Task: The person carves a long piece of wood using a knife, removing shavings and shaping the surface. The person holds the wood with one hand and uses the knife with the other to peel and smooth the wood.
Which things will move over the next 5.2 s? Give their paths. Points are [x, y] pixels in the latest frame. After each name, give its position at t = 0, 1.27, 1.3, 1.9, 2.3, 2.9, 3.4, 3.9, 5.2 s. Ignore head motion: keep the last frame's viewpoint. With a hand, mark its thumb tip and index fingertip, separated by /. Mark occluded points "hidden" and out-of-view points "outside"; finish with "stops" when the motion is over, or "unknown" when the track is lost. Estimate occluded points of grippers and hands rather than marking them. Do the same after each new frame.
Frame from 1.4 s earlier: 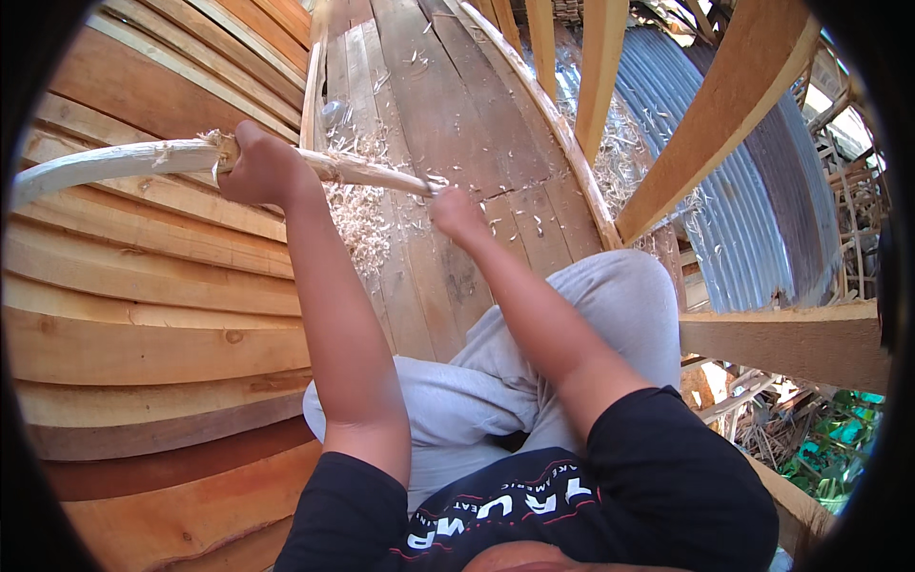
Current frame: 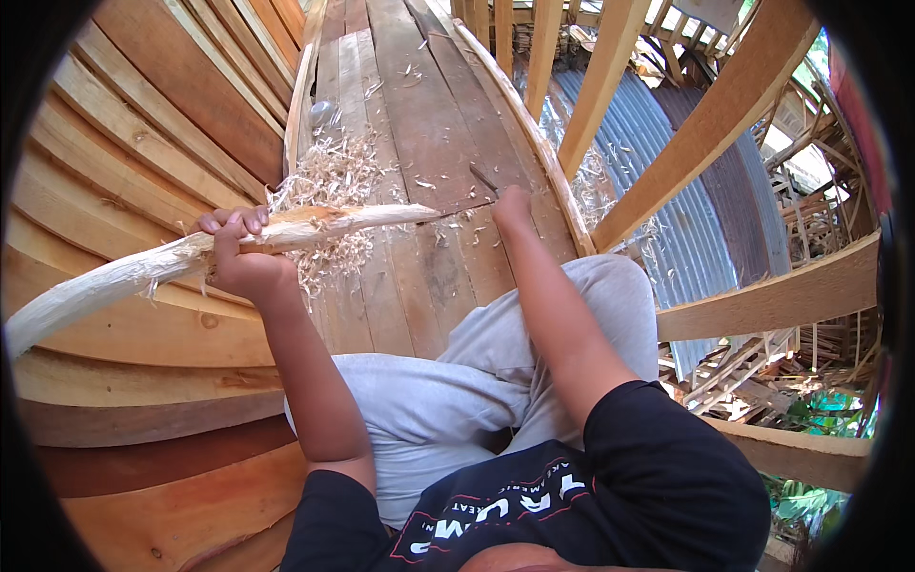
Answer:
long peeled wooden stick: [243, 239] [188, 273] [191, 270] [187, 276] [197, 274] [203, 272] [202, 263] [205, 260] [220, 264]
left hand: [235, 223]/[215, 230] [175, 255]/[158, 256] [176, 253]/[159, 254] [184, 252]/[168, 253] [184, 254]/[170, 253] [190, 247]/[174, 247] [196, 237]/[181, 237] stops
right hand: [496, 204]/[504, 200] [439, 154]/[444, 150] [411, 152]/[414, 145] [428, 198]/[423, 196] [410, 187]/[415, 180] [388, 72]/[367, 83] [645, 9]/[638, 8] [666, 36]/[661, 32] [475, 153]/[470, 139]

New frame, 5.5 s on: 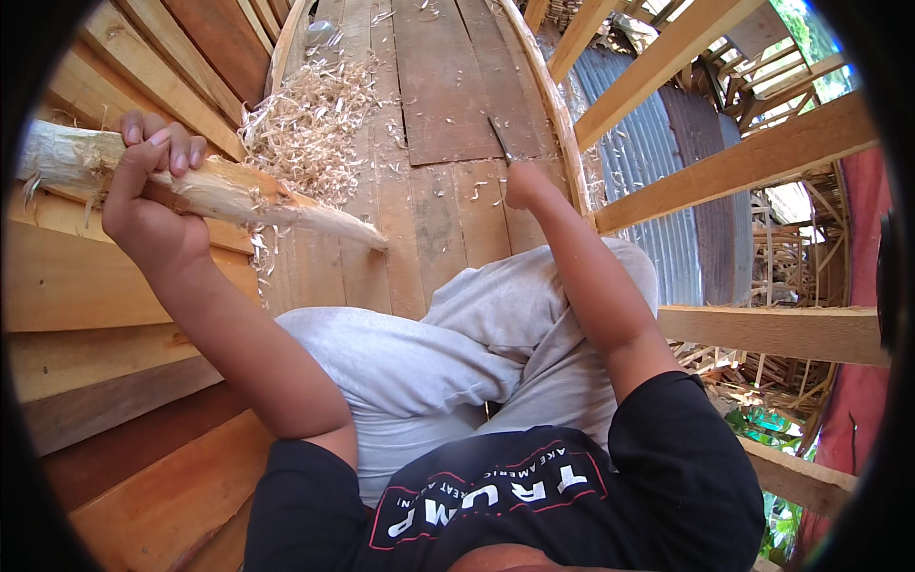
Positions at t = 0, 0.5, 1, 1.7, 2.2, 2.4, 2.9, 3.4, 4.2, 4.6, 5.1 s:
long peeled wooden stick: [193, 182] [186, 187] [180, 186] [184, 185] [182, 186] [176, 186] [181, 190] [189, 178] [181, 187] [179, 188] [180, 160]
left hand: [160, 142]/[140, 136] [158, 141]/[142, 137] [149, 145]/[137, 144] [150, 145]/[135, 144] [151, 149]/[136, 147] [151, 149]/[134, 146] [148, 151]/[133, 147] [151, 146]/[135, 144] [149, 151]/[133, 145] [148, 152]/[132, 148] [180, 123]/[154, 114]
right hand: [516, 194]/[515, 189] [517, 180]/[514, 179] [503, 177]/[502, 177] [503, 183]/[500, 182] [500, 196]/[499, 193] [500, 179]/[498, 177] [487, 175]/[489, 175] [509, 176]/[507, 174] [493, 172]/[494, 169] [475, 177]/[481, 179] [546, 105]/[548, 103]

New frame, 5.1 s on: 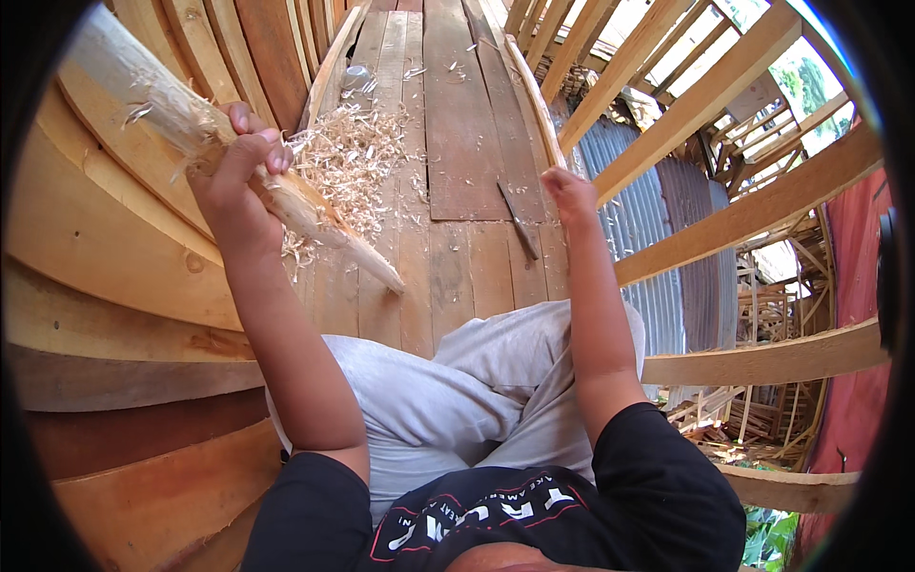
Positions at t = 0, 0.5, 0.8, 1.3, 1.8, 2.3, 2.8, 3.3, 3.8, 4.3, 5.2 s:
long peeled wooden stick: [260, 169] [240, 160] [221, 179] [275, 165] [332, 166] [342, 155] [347, 168] [314, 169] [349, 169] [347, 172] [346, 165]
dark-handled knife: [518, 222] [518, 222] [518, 222] [509, 218] [488, 199] [466, 185] [433, 175] [435, 185] [470, 187] [444, 187] [465, 183]
left hand: [270, 135]/[242, 117] [270, 138]/[248, 124] [254, 150]/[228, 142] [339, 149]/[300, 145] [393, 167]/[363, 146] [367, 152]/[344, 129] [381, 161]/[355, 156] [326, 159]/[306, 156] [375, 161]/[350, 154] [379, 168]/[352, 159] [373, 163]/[347, 154]
right hand: [552, 175]/[554, 174] [404, 95]/[401, 78] [480, 185]/[479, 181] [514, 238]/[518, 232] [466, 206]/[469, 201] [456, 208]/[457, 223] [451, 197]/[448, 218] [449, 193]/[448, 222] [462, 190]/[460, 214] stops

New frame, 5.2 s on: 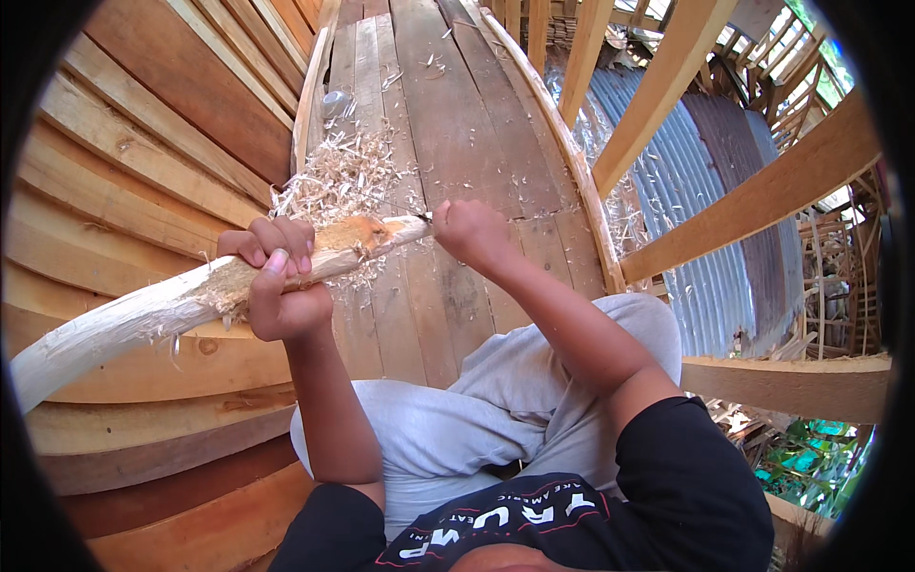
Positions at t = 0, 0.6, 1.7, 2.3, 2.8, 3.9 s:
dark-handled knife: [423, 216] [418, 209] hidden [432, 221] [427, 219] [437, 198]
left hand: [279, 263]/[258, 259] [272, 261]/[254, 262] [296, 274]/[268, 264] [272, 264]/[249, 256] [268, 267]/[247, 260] [291, 264]/[267, 257]
right hand: [444, 207]/[454, 231] [436, 204]/[450, 231] [470, 194]/[483, 213] [444, 210]/[455, 234] [440, 206]/[457, 231] [465, 183]/[479, 200]

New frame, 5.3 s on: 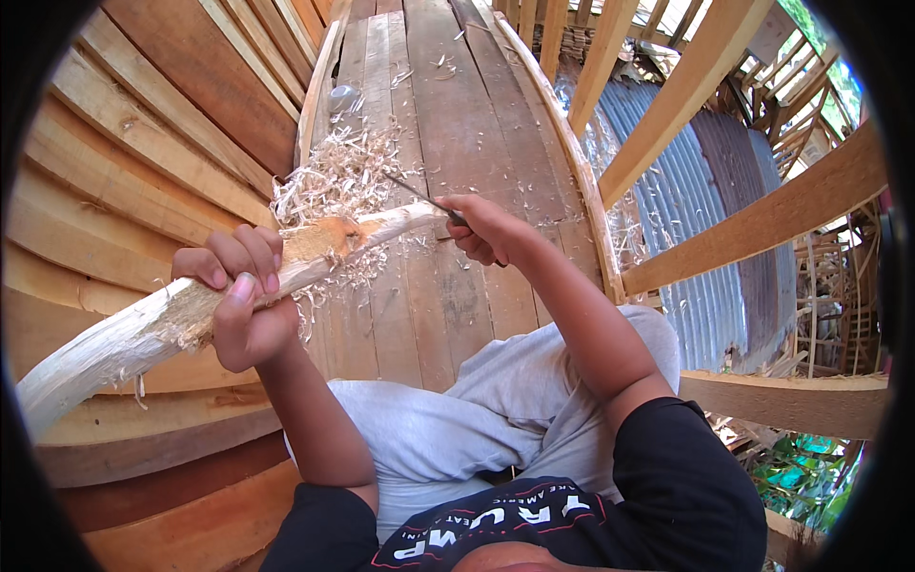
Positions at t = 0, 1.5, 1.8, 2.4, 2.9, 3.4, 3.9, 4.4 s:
long peeled wooden stick: [236, 290] [238, 280] [242, 285] [249, 278] [252, 275] [248, 279] [239, 274] [241, 266]
dark-handled knife: [436, 204] [395, 225] [381, 232] [410, 218] [409, 212] [415, 217] [416, 211] [422, 203]
left hand: [241, 288]/[217, 278] [254, 293]/[230, 277] [258, 293]/[231, 276] [260, 289]/[232, 275] [269, 284]/[241, 266] [267, 284]/[238, 270] [257, 283]/[232, 266] [251, 263]/[236, 260]
right hand: [442, 197]/[475, 222] [419, 218]/[430, 245] [409, 224]/[421, 251] [420, 219]/[432, 244] [434, 202]/[445, 229] [437, 208]/[448, 235] [448, 204]/[460, 223] [442, 209]/[451, 232]

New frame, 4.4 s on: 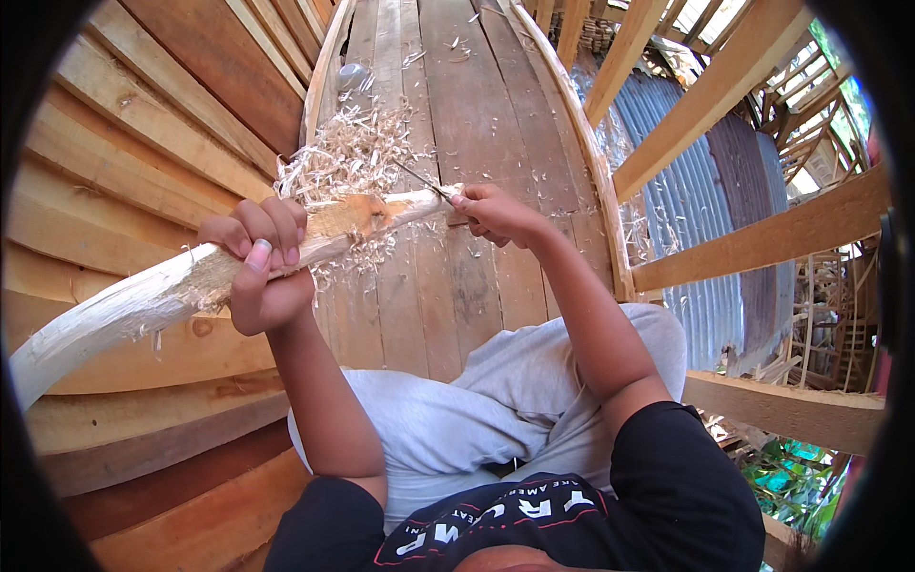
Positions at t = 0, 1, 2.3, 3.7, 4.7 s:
long peeled wooden stick: [250, 256] [252, 255] [269, 259] [255, 278] [251, 287]
dark-handled knife: [435, 189] [443, 214] [452, 201] [435, 203] [429, 195]
left hand: [261, 254]/[244, 250] [271, 251]/[244, 243] [282, 270]/[252, 252] [253, 295]/[224, 284] [161, 326]/[149, 319]
right hand: [456, 196]/[463, 220] [458, 215]/[474, 241] [465, 191]/[469, 220] [454, 188]/[468, 211] [449, 196]/[446, 213]

